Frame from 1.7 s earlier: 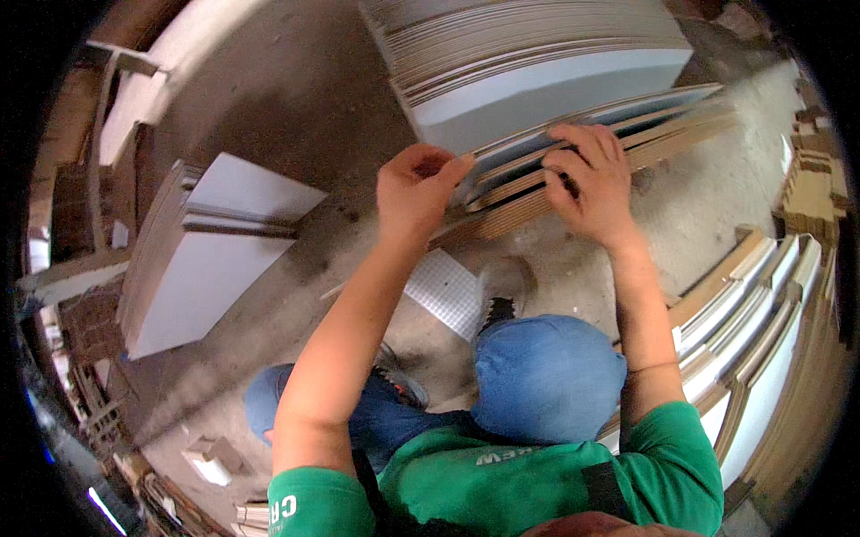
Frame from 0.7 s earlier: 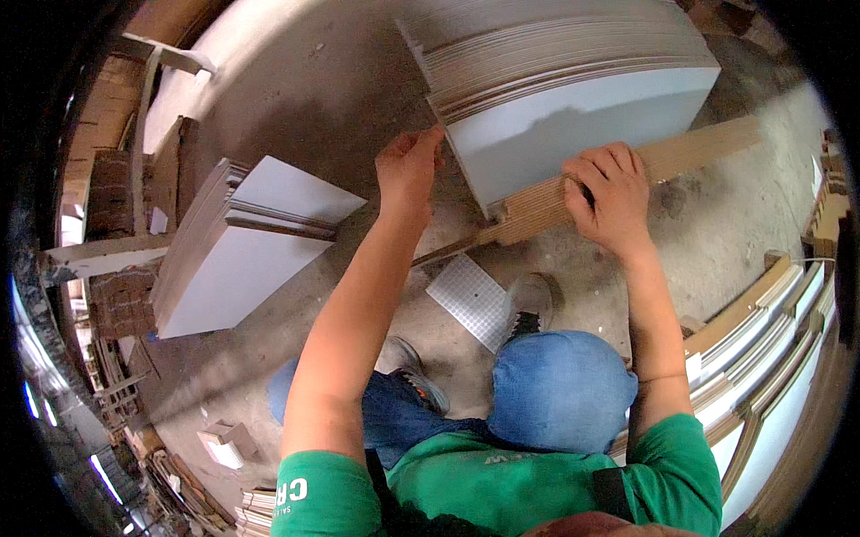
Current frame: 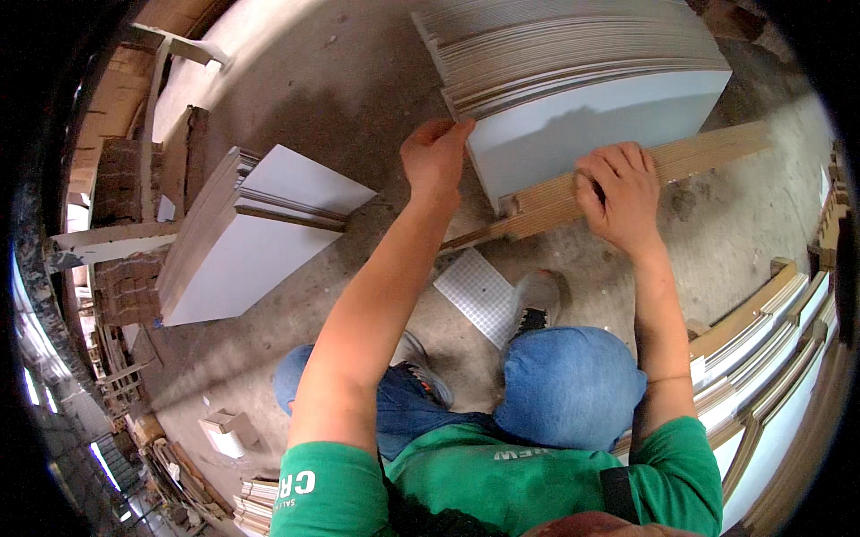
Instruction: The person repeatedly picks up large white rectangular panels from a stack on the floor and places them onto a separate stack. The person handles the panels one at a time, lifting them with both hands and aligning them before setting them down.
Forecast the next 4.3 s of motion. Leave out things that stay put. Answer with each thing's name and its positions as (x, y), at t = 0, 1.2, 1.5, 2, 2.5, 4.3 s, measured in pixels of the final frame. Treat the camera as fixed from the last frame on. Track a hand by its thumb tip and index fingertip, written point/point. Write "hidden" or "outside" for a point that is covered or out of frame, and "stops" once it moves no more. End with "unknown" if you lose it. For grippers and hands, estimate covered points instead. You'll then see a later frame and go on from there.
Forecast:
bundle of white cardboard panels: (605, 184) (606, 173) (605, 175) (611, 174) (629, 181) (628, 193)
left hand: (469, 124)/(463, 129) (461, 114)/(458, 128) (459, 111)/(457, 127) (466, 134)/(461, 141) (327, 230)/(375, 210) (476, 262)/(466, 243)
right hand: (585, 179)/(588, 167) (584, 171)/(588, 158) (586, 173)/(590, 161) (585, 173)/(591, 149) (582, 187)/(588, 165) (780, 135)/(760, 116)

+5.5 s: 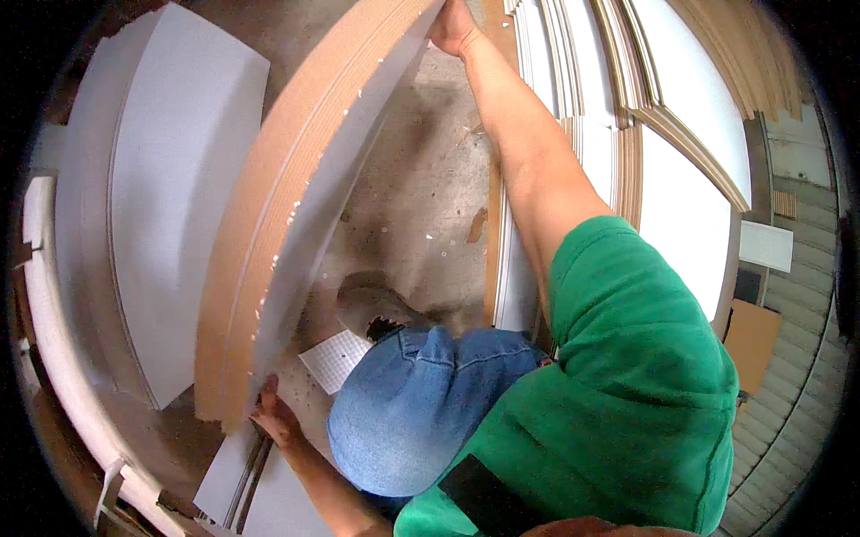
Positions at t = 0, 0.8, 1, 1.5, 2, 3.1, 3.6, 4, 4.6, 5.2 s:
bundle of white cardboard panels: (302, 188) (280, 230) (278, 242) (255, 364) (254, 453) outside (663, 379) (677, 276) (669, 261) (671, 264)
left hand: (270, 383)/(254, 371) (268, 348)/(247, 341) (271, 362)/(247, 355) (291, 477)/(279, 469) outside outside (582, 390)/(490, 371) (639, 182)/(535, 194) (638, 177)/(527, 205) (620, 311)/(541, 314)
right hand: outside outside outside (312, 45)/(307, 48) (249, 114)/(266, 118) (710, 411)/(667, 408) (734, 294)/(711, 301) (735, 229)/(718, 230) (725, 223)/(717, 230) (686, 335)/(657, 338)

